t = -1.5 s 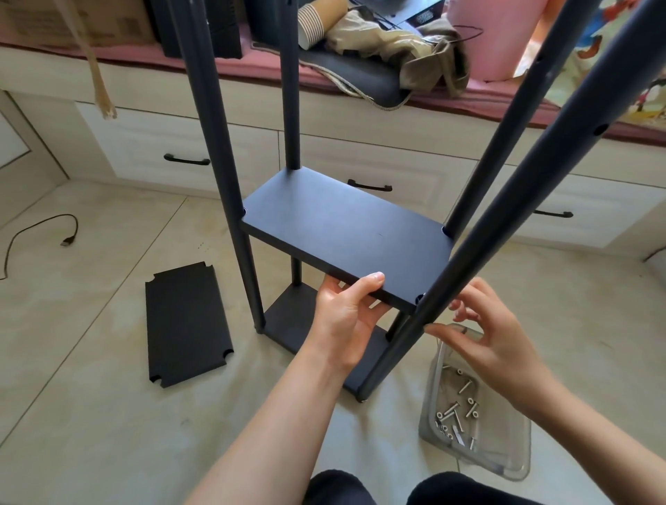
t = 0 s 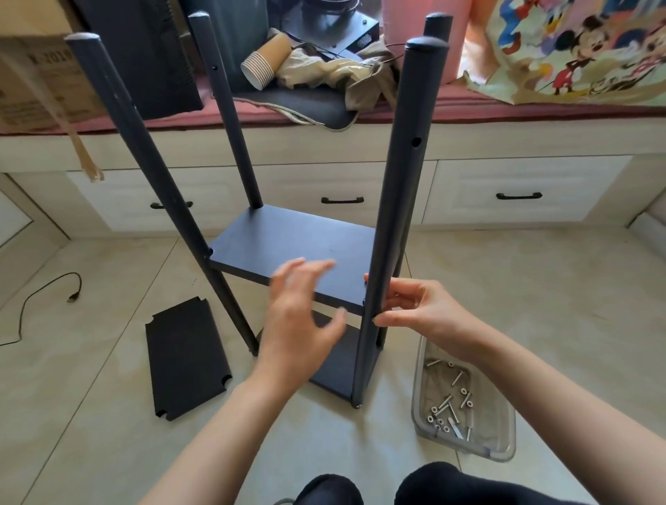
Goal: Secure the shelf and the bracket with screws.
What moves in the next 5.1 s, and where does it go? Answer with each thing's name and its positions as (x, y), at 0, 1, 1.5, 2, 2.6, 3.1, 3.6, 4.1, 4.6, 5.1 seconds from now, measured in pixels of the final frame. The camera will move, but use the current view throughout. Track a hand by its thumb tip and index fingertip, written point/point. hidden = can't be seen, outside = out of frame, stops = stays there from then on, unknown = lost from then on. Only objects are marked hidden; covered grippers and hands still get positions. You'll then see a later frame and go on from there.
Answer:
black four-post shelf rack: (302, 255) (304, 253) (305, 251) (302, 245) (295, 240) (311, 248) (318, 255) (321, 256) (331, 256) (334, 259)
left hand: (342, 305)/(330, 257) (379, 317)/(374, 281) (378, 318)/(373, 284) (378, 314)/(379, 274) (368, 300)/(358, 255) (380, 318)/(375, 276) (381, 316)/(376, 274) (379, 318)/(374, 278) (376, 322)/(380, 277) (380, 323)/(385, 278)
right hand: (375, 323)/(363, 284) (385, 293)/(390, 258) (367, 268)/(367, 275) (370, 261)/(353, 257) (362, 251)/(347, 245) (378, 269)/(367, 269) (376, 271)/(359, 271) (438, 347)/(433, 345) (437, 404)/(435, 400) (443, 404)/(436, 400)

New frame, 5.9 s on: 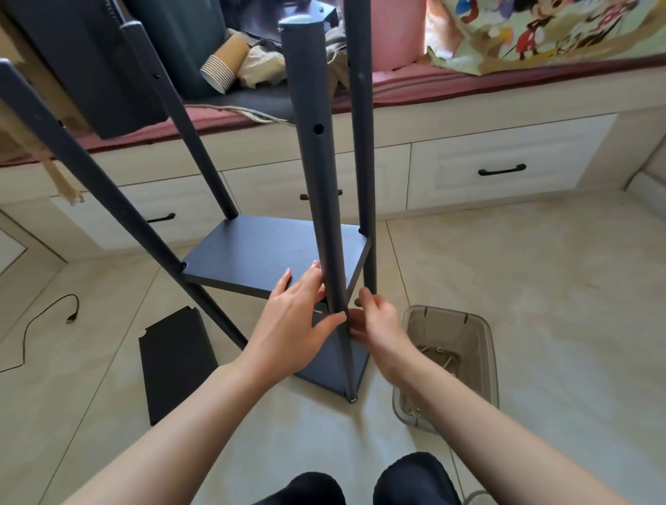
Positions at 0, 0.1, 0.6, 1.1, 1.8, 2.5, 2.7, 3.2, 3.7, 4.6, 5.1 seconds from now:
black four-post shelf rack: (276, 255) (277, 254) (238, 243) (139, 276) (73, 381) (81, 449) (89, 457) (85, 459) (89, 456) (98, 439) (104, 444)
left hand: (339, 309)/(333, 264) (340, 307)/(334, 265) (304, 273)/(296, 244) (195, 253)/(171, 227) (69, 389)/(45, 365) (77, 470)/(72, 440) (94, 477)/(84, 452) (80, 474)/outside (91, 478)/(82, 388) (91, 499)/(107, 428) (107, 499)/(104, 431)
right hand: (364, 287)/(350, 300) (359, 285)/(343, 296) (316, 251)/(307, 265) (224, 225)/(225, 245) (97, 320)/(111, 335) (88, 397)/(101, 405) (96, 411)/(112, 417) (97, 414)/(113, 422) (98, 416)/(115, 407) (93, 352)/(115, 342) (94, 352)/(114, 344)

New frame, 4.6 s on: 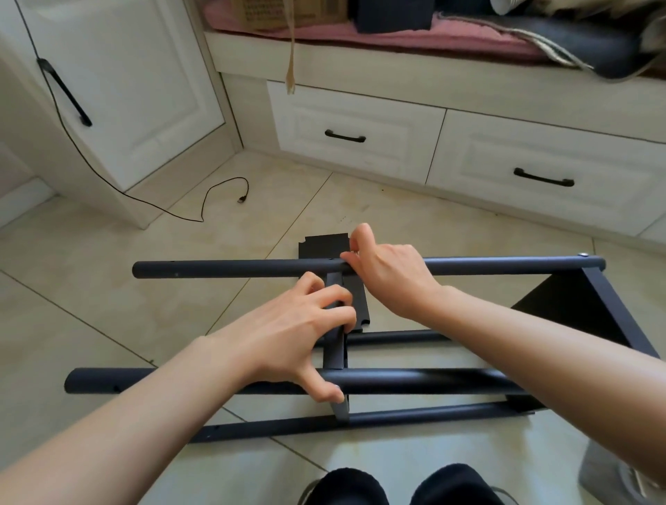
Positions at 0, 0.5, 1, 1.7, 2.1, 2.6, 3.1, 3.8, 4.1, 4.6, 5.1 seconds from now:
left hand: (339, 398)/(346, 333) (345, 404)/(342, 333) (345, 404)/(342, 330) (355, 386)/(352, 294) stops
right hand: (341, 250)/(360, 248) (343, 250)/(359, 250) (347, 252)/(362, 250) (377, 318)/(383, 325) (350, 347)/(345, 349) (345, 355)/(341, 363) (344, 357)/(344, 367) (345, 355)/(350, 369) (340, 354)/(346, 369) (346, 354)/(351, 367) (345, 358)/(349, 368)

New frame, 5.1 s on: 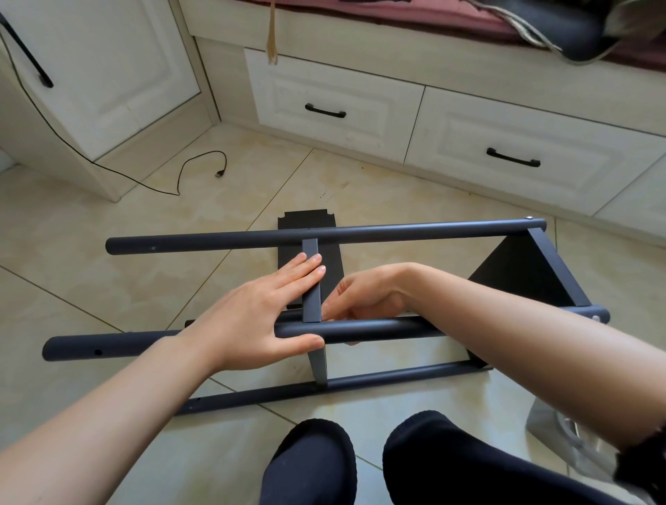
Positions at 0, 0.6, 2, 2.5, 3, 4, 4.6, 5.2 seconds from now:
black four-post shelf rack: (313, 306) (314, 307) (314, 307) (314, 307) (314, 307) (315, 311) (314, 305) (325, 225)
left hand: (324, 341)/(327, 260) (324, 341)/(328, 260) (323, 339)/(326, 260) (323, 340)/(326, 261) (324, 339)/(326, 261) (320, 325)/(303, 287) (279, 308)/(272, 311) (300, 172)/(288, 173)
right hand: (319, 319)/(323, 327) (320, 315)/(321, 327) (319, 317)/(320, 327) (318, 318)/(321, 330) (317, 316)/(317, 330) (356, 325)/(351, 319) (360, 317)/(350, 309) (388, 226)/(374, 221)

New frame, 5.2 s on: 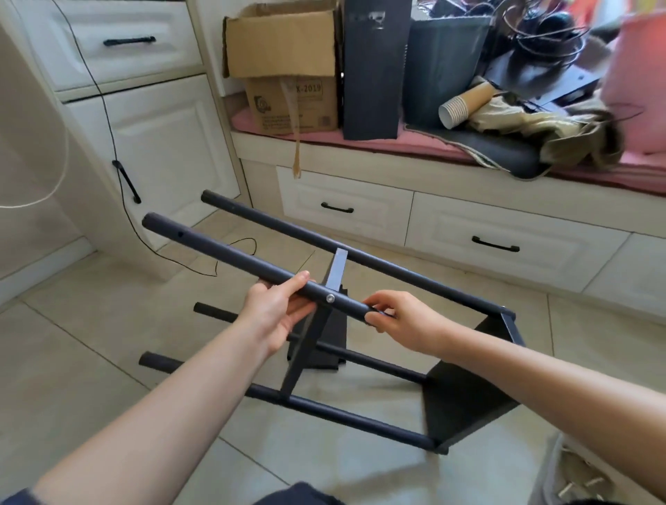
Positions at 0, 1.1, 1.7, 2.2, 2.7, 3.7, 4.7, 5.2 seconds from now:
black four-post shelf rack: (323, 312) (460, 277) (488, 328) (505, 336) (494, 333) (486, 326) (497, 326) (498, 326)
left hand: (305, 278)/(299, 275) (505, 282)/(501, 260) (489, 369)/(503, 340) (453, 374)/(460, 355) (417, 369)/(442, 343) (438, 316)/(435, 331) (443, 311)/(443, 324) (448, 310)/(451, 326)
right hand: (366, 313)/(358, 309) (564, 284)/(571, 280) (591, 327)/(590, 320) (593, 378)/(599, 366) (564, 392)/(577, 368) (560, 401)/(545, 378) (559, 406)/(560, 387) (563, 385)/(556, 390)

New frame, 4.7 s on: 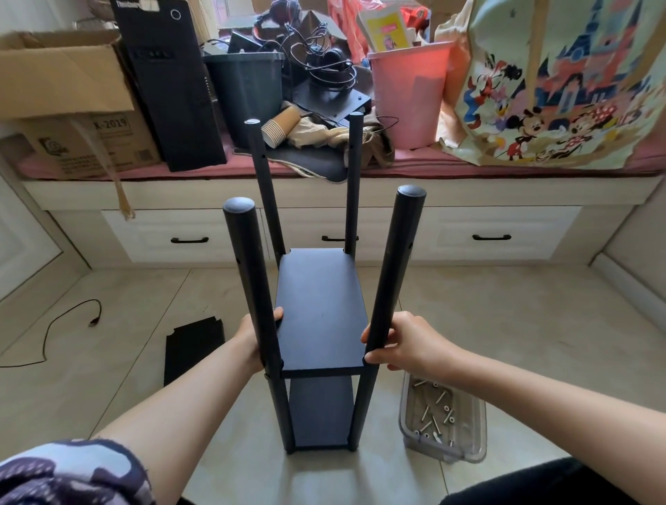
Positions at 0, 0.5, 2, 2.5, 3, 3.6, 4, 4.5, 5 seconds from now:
black four-post shelf rack: (321, 310) (323, 310) (305, 317) (305, 308) stops
left hand: (283, 313)/(287, 324) (286, 310)/(292, 323) (352, 382)/(277, 347) (320, 378)/(265, 336) (322, 378)/(275, 332) (292, 378)/(270, 345) (271, 383)/(263, 355) (252, 381)/(254, 351) (223, 369)/(232, 319)
right hand: (366, 356)/(364, 342) (372, 339)/(366, 344) (332, 357)/(336, 365) (320, 348)/(327, 353) (313, 351)/(320, 351) (322, 320)/(326, 320) (343, 291)/(351, 294) (363, 285)/(385, 271) (376, 311)/(382, 306)

